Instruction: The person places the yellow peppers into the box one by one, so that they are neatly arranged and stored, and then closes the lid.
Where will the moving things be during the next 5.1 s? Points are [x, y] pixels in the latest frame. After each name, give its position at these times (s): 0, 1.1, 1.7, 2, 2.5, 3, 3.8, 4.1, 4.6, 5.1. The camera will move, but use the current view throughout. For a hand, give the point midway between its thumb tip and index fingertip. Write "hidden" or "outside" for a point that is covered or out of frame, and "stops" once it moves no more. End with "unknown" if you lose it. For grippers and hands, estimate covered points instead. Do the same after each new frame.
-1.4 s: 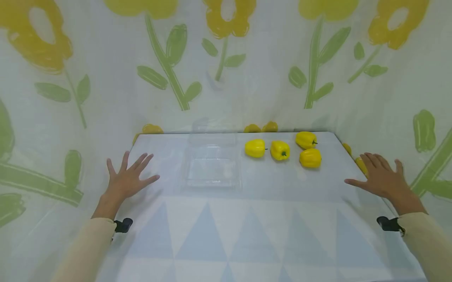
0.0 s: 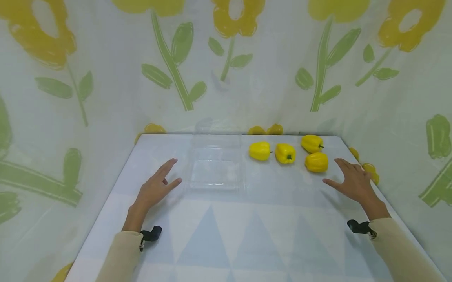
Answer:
yellow bell pepper: [316, 162] [316, 162] [316, 162] [315, 162] [316, 161] [317, 161] [317, 158] [316, 157] [313, 155] [308, 153]
left hand: [176, 171] [186, 174] stops
right hand: [330, 171] [323, 166] [319, 163] [317, 162] [319, 161] [321, 161] [321, 158] [320, 157] [318, 154] [313, 152]

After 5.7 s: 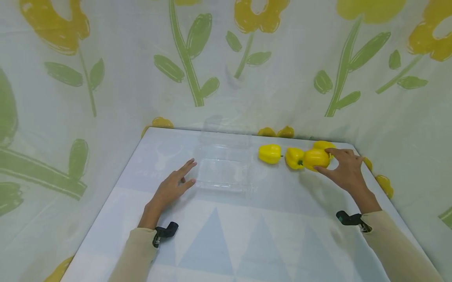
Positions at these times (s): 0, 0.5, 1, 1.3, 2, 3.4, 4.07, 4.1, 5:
yellow bell pepper: [316, 160] [312, 159] [308, 159] [305, 158] [297, 157] [281, 155] [273, 154] [272, 154] [258, 155]
right hand: [321, 159] [318, 159] [313, 158] [310, 158] [301, 157] [284, 155] [276, 154] [275, 154] [261, 155]

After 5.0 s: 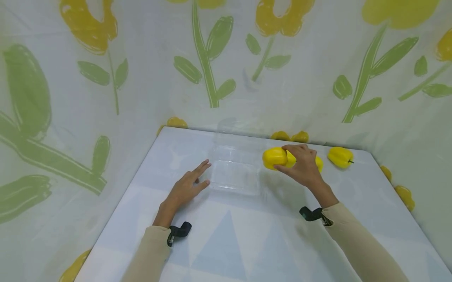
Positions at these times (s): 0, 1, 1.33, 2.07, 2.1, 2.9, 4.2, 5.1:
yellow bell pepper: [275, 158] [258, 158] [252, 157] [240, 157] [240, 157] [231, 159] [222, 161] [223, 161]
right hand: [277, 159] [259, 158] [254, 157] [241, 157] [240, 157] [231, 158] [222, 160] [236, 155]

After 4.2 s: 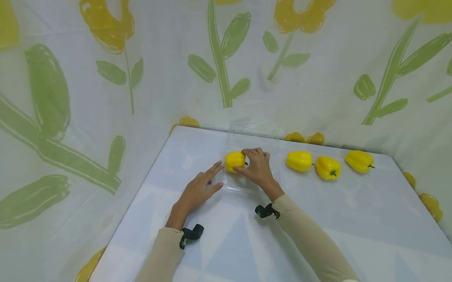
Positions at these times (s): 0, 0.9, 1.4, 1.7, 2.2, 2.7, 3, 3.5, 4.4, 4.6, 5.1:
right hand: [236, 161] [250, 157] [274, 156] [285, 157] [303, 159] [320, 160] [329, 160] [339, 160] [357, 156] [359, 157] [366, 160]

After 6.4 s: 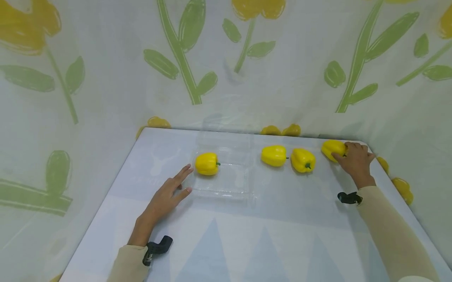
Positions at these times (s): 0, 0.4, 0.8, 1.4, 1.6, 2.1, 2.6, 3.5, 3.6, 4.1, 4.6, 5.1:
yellow bell pepper: [334, 150] [337, 150] [335, 148] [331, 148] [330, 147] [322, 146] [314, 146] [293, 150] [290, 151] [281, 152] [272, 154] [262, 155]
right hand: [339, 150] [341, 148] [340, 147] [337, 147] [335, 146] [328, 145] [320, 145] [300, 149] [297, 150] [289, 152] [279, 154] [269, 155]

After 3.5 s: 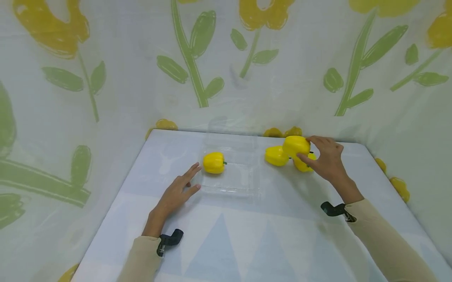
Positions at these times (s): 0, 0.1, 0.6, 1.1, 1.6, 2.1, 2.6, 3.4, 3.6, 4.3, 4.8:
yellow bell pepper: [297, 146] [294, 147] [286, 149] [277, 151] [269, 151] [261, 153] [253, 154] [243, 158] [242, 160] [240, 162] [240, 164]
right hand: [302, 148] [300, 149] [292, 151] [283, 152] [273, 153] [265, 154] [257, 155] [246, 159] [244, 160] stops

